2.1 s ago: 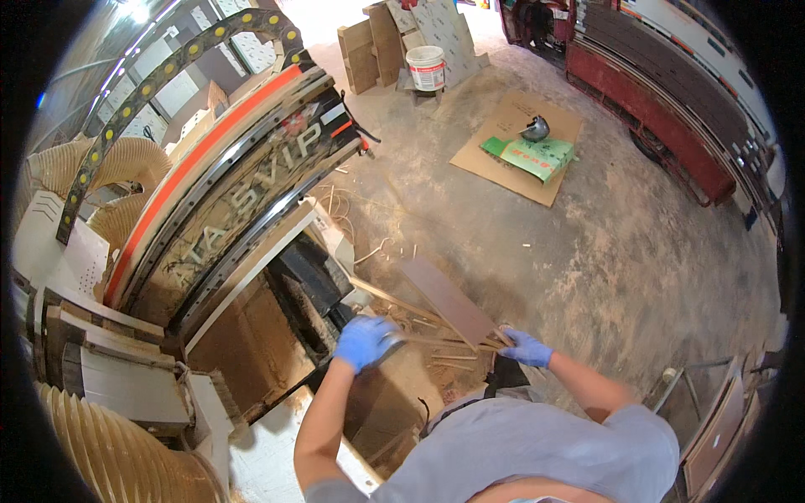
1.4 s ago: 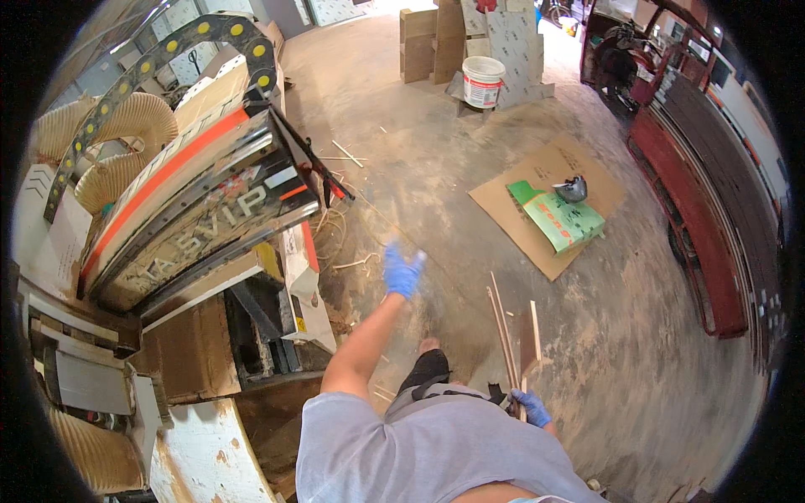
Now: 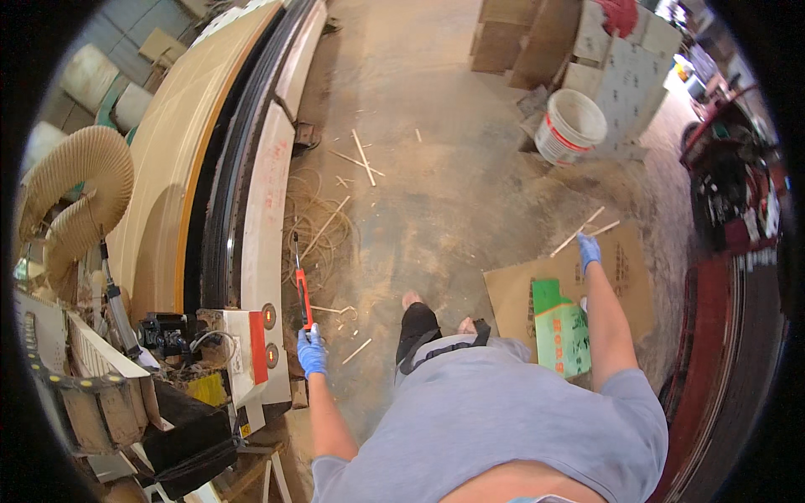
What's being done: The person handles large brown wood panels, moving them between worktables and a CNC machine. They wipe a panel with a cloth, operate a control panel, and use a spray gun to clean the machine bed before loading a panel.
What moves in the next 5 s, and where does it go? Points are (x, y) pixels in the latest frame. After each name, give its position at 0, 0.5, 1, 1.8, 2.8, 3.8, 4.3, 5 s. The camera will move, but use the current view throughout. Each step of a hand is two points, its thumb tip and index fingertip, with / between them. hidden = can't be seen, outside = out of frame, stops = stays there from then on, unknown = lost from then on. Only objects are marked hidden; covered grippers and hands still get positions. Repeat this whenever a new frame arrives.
orange air blow gun: (302, 289) (296, 242) (306, 200) (266, 179) (302, 108) outside outside outside
bunch of wood offcut strips: (584, 233) (549, 202) stops
left hand: (314, 324)/(314, 328) (311, 265)/(314, 274) (320, 220)/(323, 230) (276, 191)/(280, 198) (302, 118)/(302, 125) outside/(337, 1) outside outside
right hand: (577, 234)/(577, 237) (466, 224)/(470, 226) (440, 160)/(444, 164) (393, 125)/(401, 128) (431, 135)/(437, 144) outside outside outside

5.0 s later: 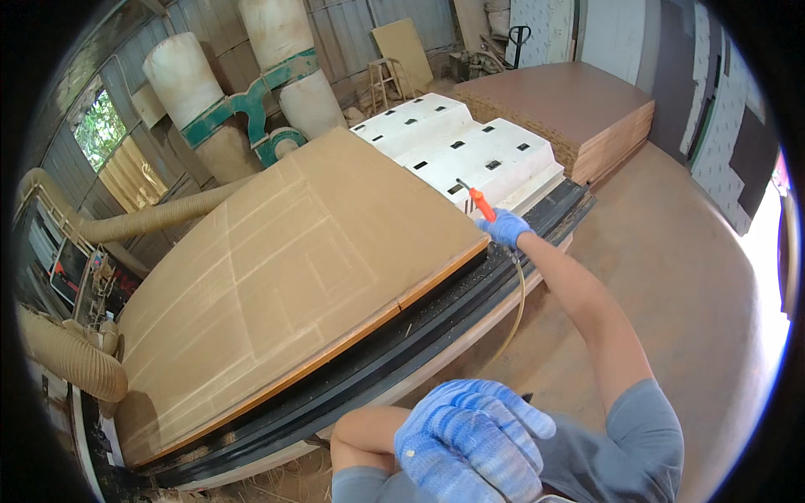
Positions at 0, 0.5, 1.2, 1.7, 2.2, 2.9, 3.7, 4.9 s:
orange air blow gun: (482, 204) (513, 117) (429, 187) (436, 207) (495, 196) (593, 222) (540, 244) (406, 267)
left hand: outside/(529, 497) (530, 378)/(572, 345) (642, 217)/(648, 209) (629, 188)/(648, 177) (587, 199)/(615, 200) (469, 263)/(471, 263) (480, 355)/(475, 357) outside
right hand: (478, 222)/(490, 221) (525, 131)/(528, 124) (442, 200)/(443, 195) (449, 220)/(452, 212) (500, 213)/(507, 208) (590, 236)/(597, 239) (551, 253)/(556, 254) (404, 275)/(407, 290)

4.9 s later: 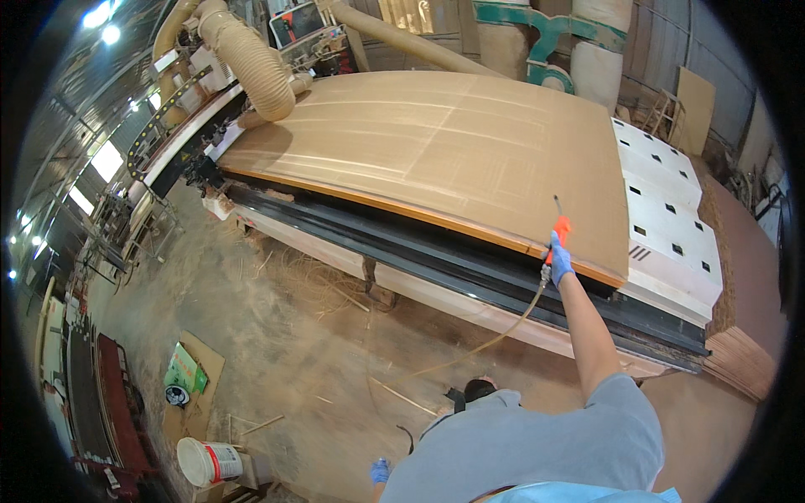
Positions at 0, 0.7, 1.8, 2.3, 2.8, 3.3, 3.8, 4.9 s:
orange air blow gun: (560, 231) (450, 150) (347, 221) (329, 182) (273, 166) (297, 147) (270, 201) (240, 165)
left hand: (383, 455)/(386, 458) (352, 409)/(354, 410) (278, 394)/(281, 396) (278, 378)/(282, 381) (246, 331)/(249, 333) (227, 330)/(228, 331) (218, 302)/(221, 304) (222, 309)/(224, 312)
right hand: (553, 233)/(544, 246) (440, 150)/(441, 164) (342, 228)/(350, 240) (322, 185)/(325, 197) (270, 168)/(275, 178) (293, 148)/(295, 156) (266, 206)/(272, 214) (235, 167)/(238, 176)

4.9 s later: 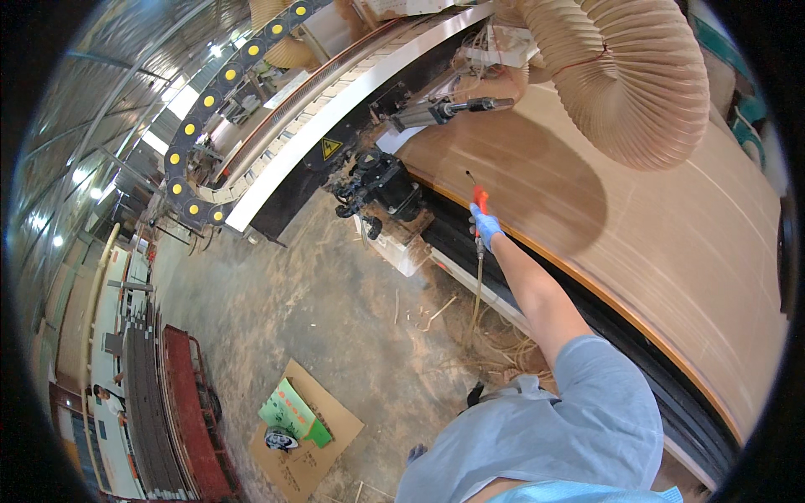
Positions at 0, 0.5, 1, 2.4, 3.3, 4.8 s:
orange air blow gun: (481, 200) (618, 274) (603, 182) (439, 177) (467, 220) (439, 305)
left hand: (420, 442)/(419, 441) (430, 427)/(431, 428) (440, 423)/(439, 424) (428, 467)/(427, 467) (438, 448)/(438, 448) (350, 370)/(355, 374)
right hand: (470, 204)/(470, 221) (608, 275)/(601, 287) (593, 180)/(590, 196) (429, 182)/(434, 199) (466, 229)/(466, 244) (437, 300)/(447, 300)

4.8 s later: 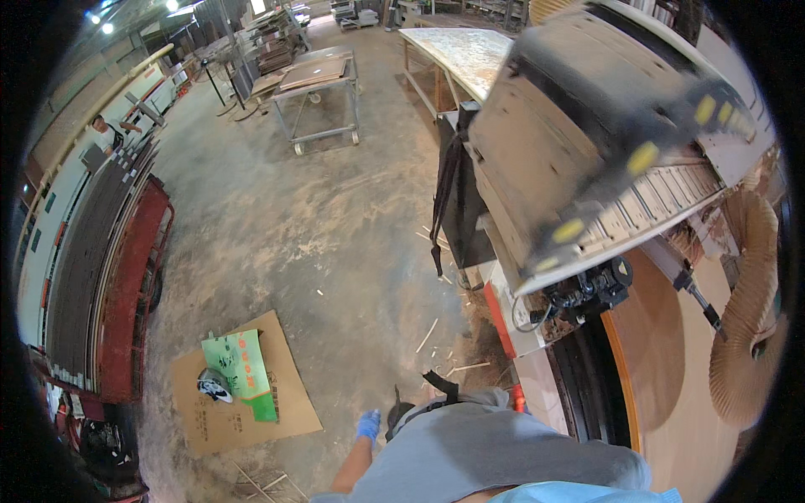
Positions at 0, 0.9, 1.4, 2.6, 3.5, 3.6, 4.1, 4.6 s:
orange air blow gun: (517, 399) (502, 252) (508, 221) (587, 183) (595, 146) (595, 141) (582, 121) (554, 147)
left hand: (379, 409)/(379, 413) (289, 311)/(288, 316) (351, 236)/(351, 241) (376, 169)/(374, 172) (398, 149)/(397, 153) (398, 142)/(396, 145) (422, 125)/(420, 129) (416, 135)/(414, 136)
right hand: (521, 395)/(525, 397) (475, 239)/(471, 254) (488, 201)/(482, 215) (581, 168)/(574, 174) (585, 142)/(582, 152) (585, 137)/(583, 149) (572, 119)/(570, 128) (541, 137)/(541, 151)

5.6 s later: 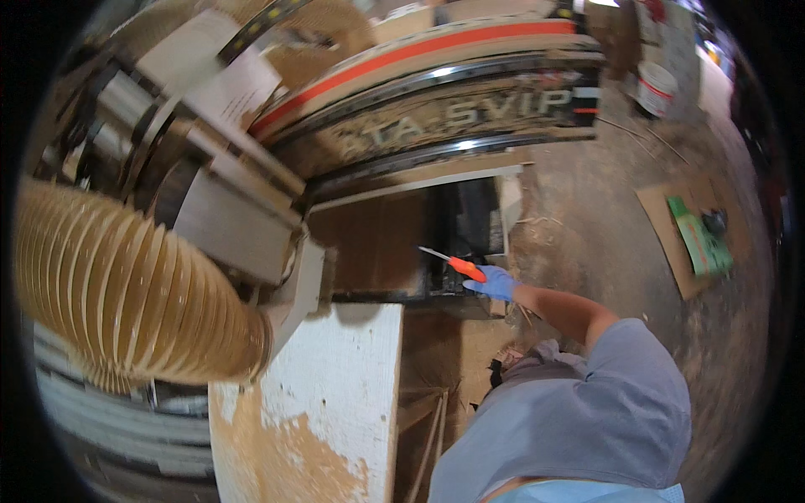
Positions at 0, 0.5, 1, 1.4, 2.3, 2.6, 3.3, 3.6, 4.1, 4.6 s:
orange air blow gun: (464, 268) (632, 210) (605, 92) (572, 155) (574, 219) hidden hidden hidden hidden hidden
left hand: (454, 424)/(458, 427) (470, 400)/(470, 404) (546, 329)/(545, 333) (568, 294)/(563, 302) (587, 156)/(584, 164) (574, 119)/(575, 127) (482, 68)/(484, 71) (520, 98)/(519, 103) (504, 25)/(503, 27) (510, 47)/(509, 52)
right hand: (467, 282)/(473, 276) (615, 211)/(615, 214) (595, 102)/(593, 110) (599, 158)/(586, 143) (652, 123)/(654, 127) (597, 61)/(597, 65) (598, 85)/(601, 90) (566, 44)/(569, 48) (604, 77)/(607, 80) (542, 21)/(543, 24)

